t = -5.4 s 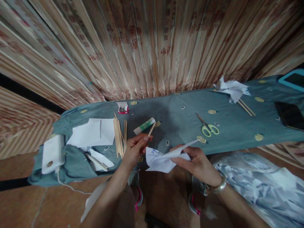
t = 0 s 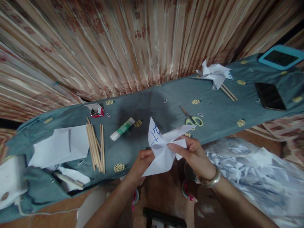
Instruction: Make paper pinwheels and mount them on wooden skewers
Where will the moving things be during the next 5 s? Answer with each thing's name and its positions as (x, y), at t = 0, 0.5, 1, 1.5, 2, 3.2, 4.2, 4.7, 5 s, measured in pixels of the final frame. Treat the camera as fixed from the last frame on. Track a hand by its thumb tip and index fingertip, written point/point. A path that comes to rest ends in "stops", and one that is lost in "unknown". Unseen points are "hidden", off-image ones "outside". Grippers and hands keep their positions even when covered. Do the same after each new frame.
white paper pinwheel with blue writing: (164, 146) (158, 154) (153, 153) (153, 152) (155, 150) (155, 153) stops
wooden skewer: hidden (156, 198) (156, 199) (160, 191) (163, 187) (163, 192) (166, 193) (165, 192) (157, 194)
left hand: (163, 155)/(160, 160) (162, 180)/(162, 175) (158, 175)/(157, 172) (161, 169)/(159, 170) (162, 167)/(163, 170) (161, 173)/(165, 175) (163, 173)/(166, 173) (162, 173)/(166, 172) (157, 173)/(161, 177)
right hand: (169, 146)/(170, 146) (159, 157)/(161, 153) (156, 154)/(156, 152) (158, 153)/(159, 148) (158, 152)/(158, 147) (157, 153)/(160, 151) stops

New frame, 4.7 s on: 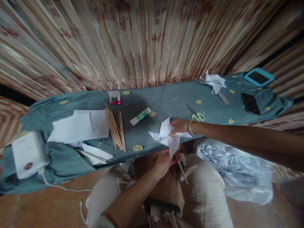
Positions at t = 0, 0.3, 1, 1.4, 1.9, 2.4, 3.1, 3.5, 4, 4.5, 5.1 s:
white paper pinwheel with blue writing: (168, 136) (168, 136) (169, 133) (168, 118) (167, 104) (172, 98) (189, 108) (190, 107) (185, 102) (184, 102) (189, 105)
wooden skewer: (180, 164) (173, 166) (172, 164) (173, 149) (172, 132) (174, 128) (182, 134) (181, 131) (178, 127) (178, 129) (181, 131)
left hand: (178, 149)/(178, 151) (175, 149)/(174, 155) (175, 148)/(174, 152) (175, 134)/(174, 136) (176, 119)/(175, 122) (178, 123)/(175, 122) (187, 133)/(184, 131) (187, 131)/(184, 128) (182, 128)/(179, 125) (183, 127)/(180, 126) (186, 130)/(182, 128)
right hand: (169, 138)/(170, 136) (169, 138)/(171, 135) (170, 133)/(170, 132) (196, 116)/(193, 117) (171, 138)/(171, 143) (174, 132)/(171, 135) (214, 108)/(206, 107) (208, 109)/(204, 110) (196, 117)/(194, 119) (186, 120)/(182, 124) (208, 106)/(204, 108)

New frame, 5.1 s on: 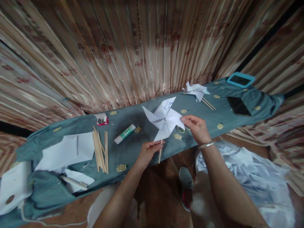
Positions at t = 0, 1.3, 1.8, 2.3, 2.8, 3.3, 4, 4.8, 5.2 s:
white paper pinwheel with blue writing: (165, 119) (154, 115) (161, 117) (154, 115) (153, 115) (153, 116) (155, 116) (154, 116) (165, 120)
wooden skewer: (161, 146) (156, 141) (159, 143) (156, 139) (157, 143) (156, 143) (156, 141) (155, 142) (160, 147)
left hand: (165, 145)/(164, 142) (159, 140)/(159, 137) (163, 143)/(162, 140) (159, 140)/(158, 136) (159, 141)/(159, 139) (158, 142)/(157, 138) (159, 141)/(158, 138) (159, 142)/(158, 138) (164, 146)/(163, 143)
right hand: (181, 118)/(181, 119) (163, 129)/(166, 136) (179, 121)/(179, 122) (168, 128)/(169, 131) (156, 135)/(158, 139) (181, 121)/(180, 128) (170, 128)/(171, 130) (172, 126)/(172, 134) (181, 119)/(180, 120)

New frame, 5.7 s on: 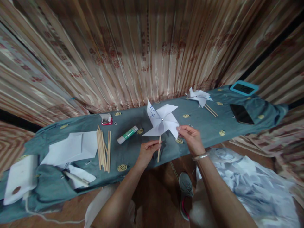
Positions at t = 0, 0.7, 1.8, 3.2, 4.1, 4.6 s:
white paper pinwheel with blue writing: (162, 120) (161, 119) (165, 121) (159, 118) (159, 119) (156, 117)
right hand: (177, 128)/(177, 130) (164, 136)/(165, 141) (180, 125)/(181, 126) (162, 134)/(164, 141) (177, 126)/(177, 128) (166, 133)/(169, 136)

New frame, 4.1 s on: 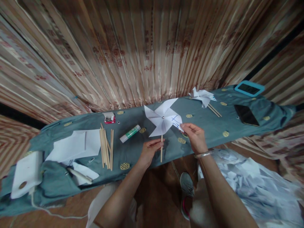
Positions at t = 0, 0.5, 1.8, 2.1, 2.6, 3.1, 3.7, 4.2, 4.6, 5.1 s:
white paper pinwheel with blue writing: (163, 118) (160, 116) (169, 121) (167, 119) (161, 117) (161, 117) (162, 117) (170, 122) (166, 119) (160, 117)
wooden skewer: (162, 142) (160, 140) (164, 147) (163, 145) (161, 141) (161, 140) (162, 142) (164, 149) (162, 144) (160, 141)
left hand: (165, 143)/(164, 140) (164, 142)/(162, 138) (168, 146)/(167, 143) (167, 145)/(166, 142) (163, 142)/(163, 138) (164, 142)/(163, 138) (164, 143)/(163, 140) (168, 149)/(167, 146) (166, 145)/(165, 142) (163, 142)/(162, 139)
right hand: (181, 125)/(181, 127) (170, 132)/(172, 135) (191, 123)/(189, 122) (186, 125)/(186, 126) (175, 131)/(175, 134) (166, 137)/(169, 142) (183, 127)/(181, 132) (189, 124)/(189, 124) (186, 127)/(187, 128) (169, 135)/(172, 139)

